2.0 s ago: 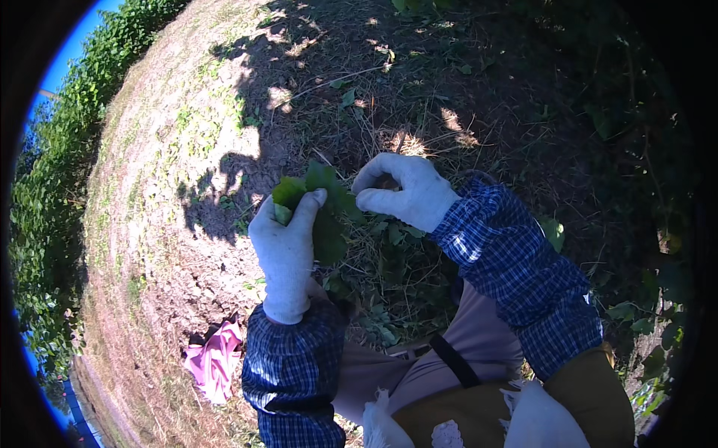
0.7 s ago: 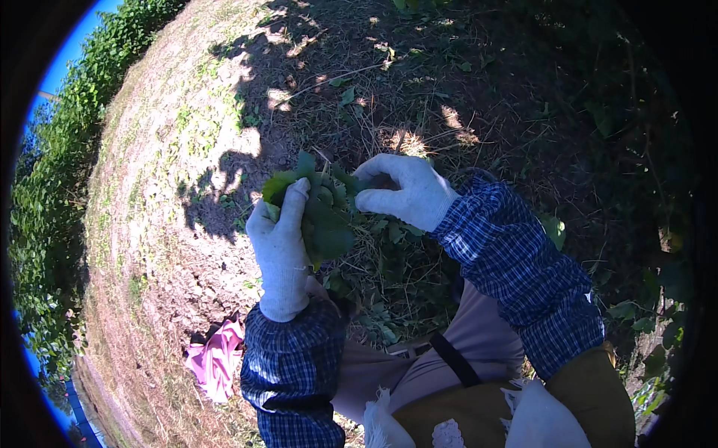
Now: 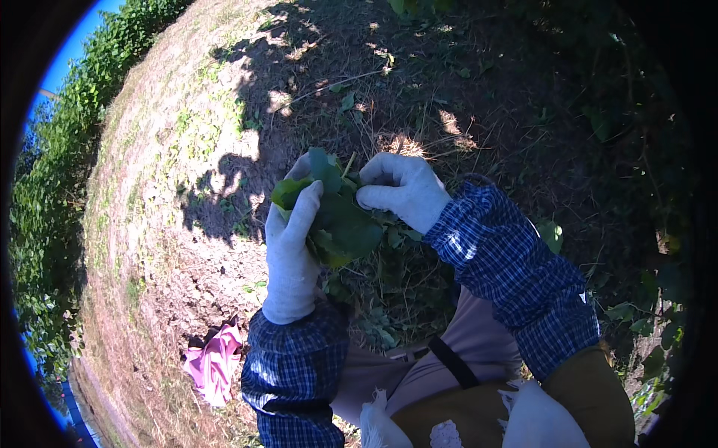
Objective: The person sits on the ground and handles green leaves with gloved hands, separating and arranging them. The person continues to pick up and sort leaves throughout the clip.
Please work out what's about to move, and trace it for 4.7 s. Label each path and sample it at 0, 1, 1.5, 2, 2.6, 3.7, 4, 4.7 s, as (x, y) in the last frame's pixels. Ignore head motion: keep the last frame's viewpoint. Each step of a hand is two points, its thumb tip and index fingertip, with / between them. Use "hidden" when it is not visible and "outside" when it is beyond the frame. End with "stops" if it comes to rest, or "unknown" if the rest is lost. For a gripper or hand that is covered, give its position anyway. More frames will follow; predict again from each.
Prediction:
bunch of green leaves: (325, 215) (337, 205) (356, 217) (348, 217) (352, 227) (324, 215) (320, 220) (293, 219)
light green leaf with stem: hidden (335, 174) (357, 189) (348, 191) (361, 183) (353, 190) (361, 196) (347, 162)
left hand: (313, 188)/(313, 161) (337, 218)/(334, 192) (348, 233)/(353, 206) (340, 234)/(344, 207) (342, 235)/(346, 206) (325, 206)/(322, 191) (323, 208)/(324, 193) (283, 205)/(286, 187)
right hand: (359, 198)/(360, 187) (383, 156)/(378, 142) (368, 187)/(369, 183) (371, 175)/(364, 168) (371, 184)/(381, 176) (362, 204)/(356, 194) (370, 189)/(368, 180) (386, 167)/(385, 159)

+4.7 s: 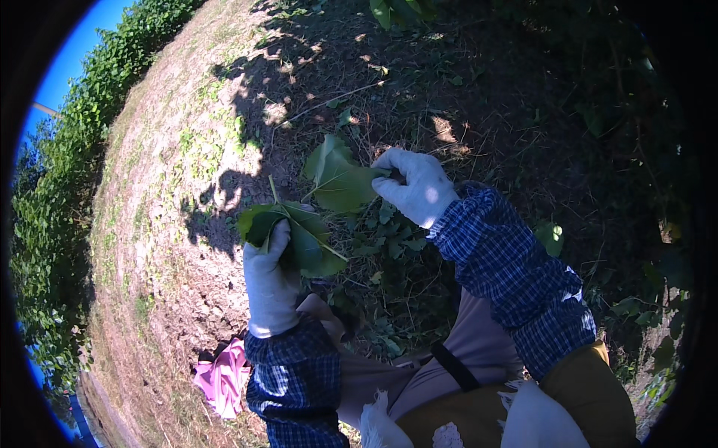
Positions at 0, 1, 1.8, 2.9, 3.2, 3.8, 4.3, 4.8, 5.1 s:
bunch of green leaves: (292, 235) (330, 241) (322, 233) (301, 229) (281, 229) (315, 235) (293, 243) (319, 250) (317, 239)
light green leaf with stem: (340, 179) (349, 213) (337, 203) (313, 196) (290, 196) (329, 194) (351, 194) (344, 216) (351, 219)
left hand: (282, 223)/(284, 206) (330, 244)/(329, 227) (319, 229)/(317, 216) (293, 221)/(290, 206) (273, 219)/(273, 207) (312, 226)/(311, 209) (289, 231)/(297, 203) (323, 251)/(334, 230) (321, 237)/(318, 221)
right hand: (376, 183)/(375, 175) (361, 197)/(354, 182) (357, 206)/(355, 200) (355, 205)/(350, 200) (366, 184)/(362, 181) (351, 209)/(348, 195) (367, 194)/(362, 188) (358, 215)/(353, 208) (356, 210)/(355, 205)

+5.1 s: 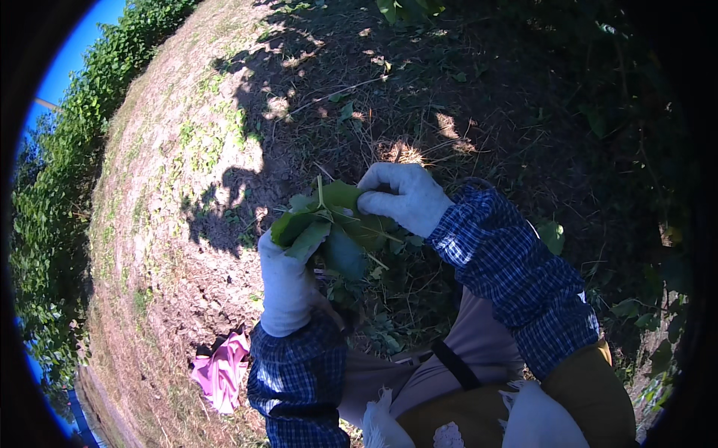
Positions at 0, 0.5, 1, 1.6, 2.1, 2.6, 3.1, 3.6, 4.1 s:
bunch of green leaves: (320, 233) (310, 227) (299, 227) (278, 227) (343, 233) (345, 235) (295, 227) (300, 227) (275, 226)
light green leaf with stem: (355, 213) (351, 209) (336, 206) (304, 199) (359, 212) (371, 218) (337, 212) (344, 213) (315, 199)
left hand: (324, 230)/(320, 215) (308, 218)/(302, 202) (297, 221)/(289, 204) (268, 219)/(258, 202) (339, 230)/(334, 214) (336, 224)/(332, 209) (294, 217)/(285, 203) (295, 218)/(286, 202) (261, 215)/(257, 199)
right hand: (360, 204)/(359, 199) (366, 187)/(364, 185) (366, 184)/(359, 179) (376, 165)/(372, 165) (357, 196)/(357, 194) (364, 187)/(361, 188) (381, 156)/(379, 155) (361, 193)/(360, 194) (379, 165)/(377, 163)

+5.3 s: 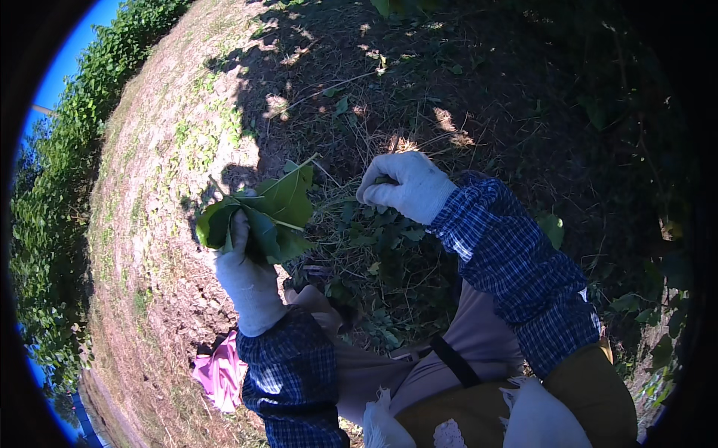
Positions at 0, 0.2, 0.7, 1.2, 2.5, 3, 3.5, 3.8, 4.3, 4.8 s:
bunch of green leaves: (254, 224) (261, 223) (286, 226) (270, 227) (283, 230) (262, 229) (313, 234) (302, 234) (311, 238) (332, 238)
light green leaf with stem: (287, 196) (298, 198) (329, 201) (336, 216) (337, 210) (289, 182) (336, 185) (339, 183) (356, 157) (353, 190)
left hand: (239, 216)/(235, 201) (244, 216)/(240, 200) (274, 213)/(269, 196) (262, 214)/(255, 198) (281, 216)/(277, 200) (251, 220)/(248, 201) (313, 225)/(310, 213) (303, 227)/(301, 218) (316, 230)/(313, 216) (339, 239)/(336, 223)
right hand: (366, 194)/(366, 192) (358, 204)/(357, 194) (342, 224)/(334, 210) (360, 225)/(361, 206) (360, 217)/(362, 208) (367, 205)/(371, 192) (344, 200)/(339, 195) (365, 176)/(364, 172) (372, 165)/(366, 157) (358, 199)/(349, 192)

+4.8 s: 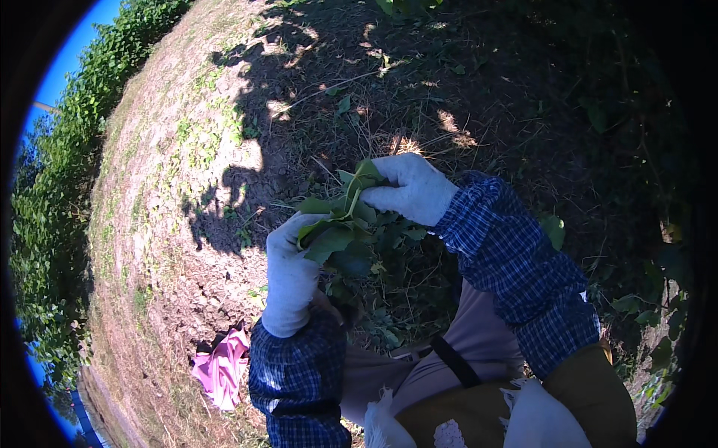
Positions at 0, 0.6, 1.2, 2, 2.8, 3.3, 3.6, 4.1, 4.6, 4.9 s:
light green leaf with stem: (358, 188) (346, 199) (347, 194) (335, 194) (351, 193) (363, 169) (353, 188) (363, 188) (360, 172) hidden
left hand: (344, 237)/(341, 221) (331, 234)/(333, 218) (341, 231)/(339, 218) (328, 228)/(335, 212) (346, 235)/(345, 217) (341, 230)/(342, 216) (352, 232)/(350, 214) (343, 236)/(345, 217) (324, 212)/(324, 200) (322, 209)/(324, 201)
right hand: (363, 197)/(354, 191) (387, 141)/(381, 138) (361, 207)/(358, 198) (364, 179)/(362, 178) (362, 213)/(358, 201) (371, 183)/(375, 175) (359, 210)/(359, 198) (367, 192)/(366, 179) (363, 189)/(369, 177) (358, 194)/(370, 190)

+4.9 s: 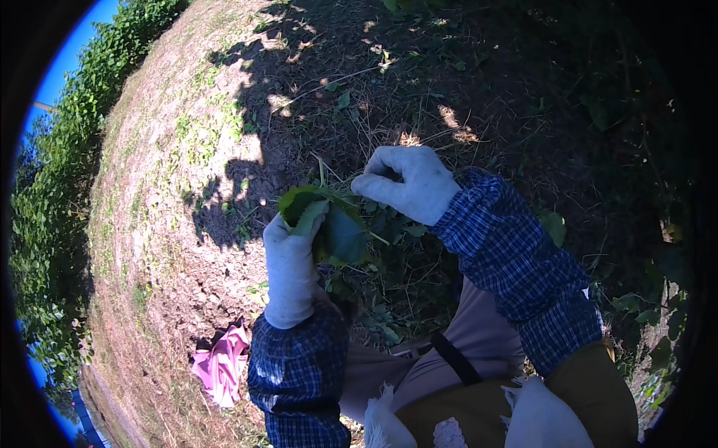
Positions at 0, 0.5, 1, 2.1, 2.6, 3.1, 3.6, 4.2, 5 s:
bunch of green leaves: (325, 222) (344, 227) (338, 220) (325, 226) (339, 225) (347, 228) (345, 232) (341, 224) (349, 230)
dark green leaf with stem: (347, 233) (363, 243) (361, 228) (377, 163) (371, 224) (378, 242) (377, 238) (364, 206) (367, 217)
left hand: (320, 205)/(322, 196) (340, 208)/(342, 198) (328, 206)/(330, 193) (320, 204)/(322, 196) (332, 199)/(336, 195) (357, 211)/(350, 204) (335, 204)/(338, 196) (330, 196)/(340, 194) (342, 203)/(346, 193)
right hand: (357, 189)/(369, 185) (352, 214)/(360, 199) (355, 196)/(360, 182) (383, 140)/(383, 138) (357, 198)/(357, 191) (354, 214)/(358, 202) (354, 204)/(354, 197) (360, 179)/(360, 175) (361, 176)/(359, 173)

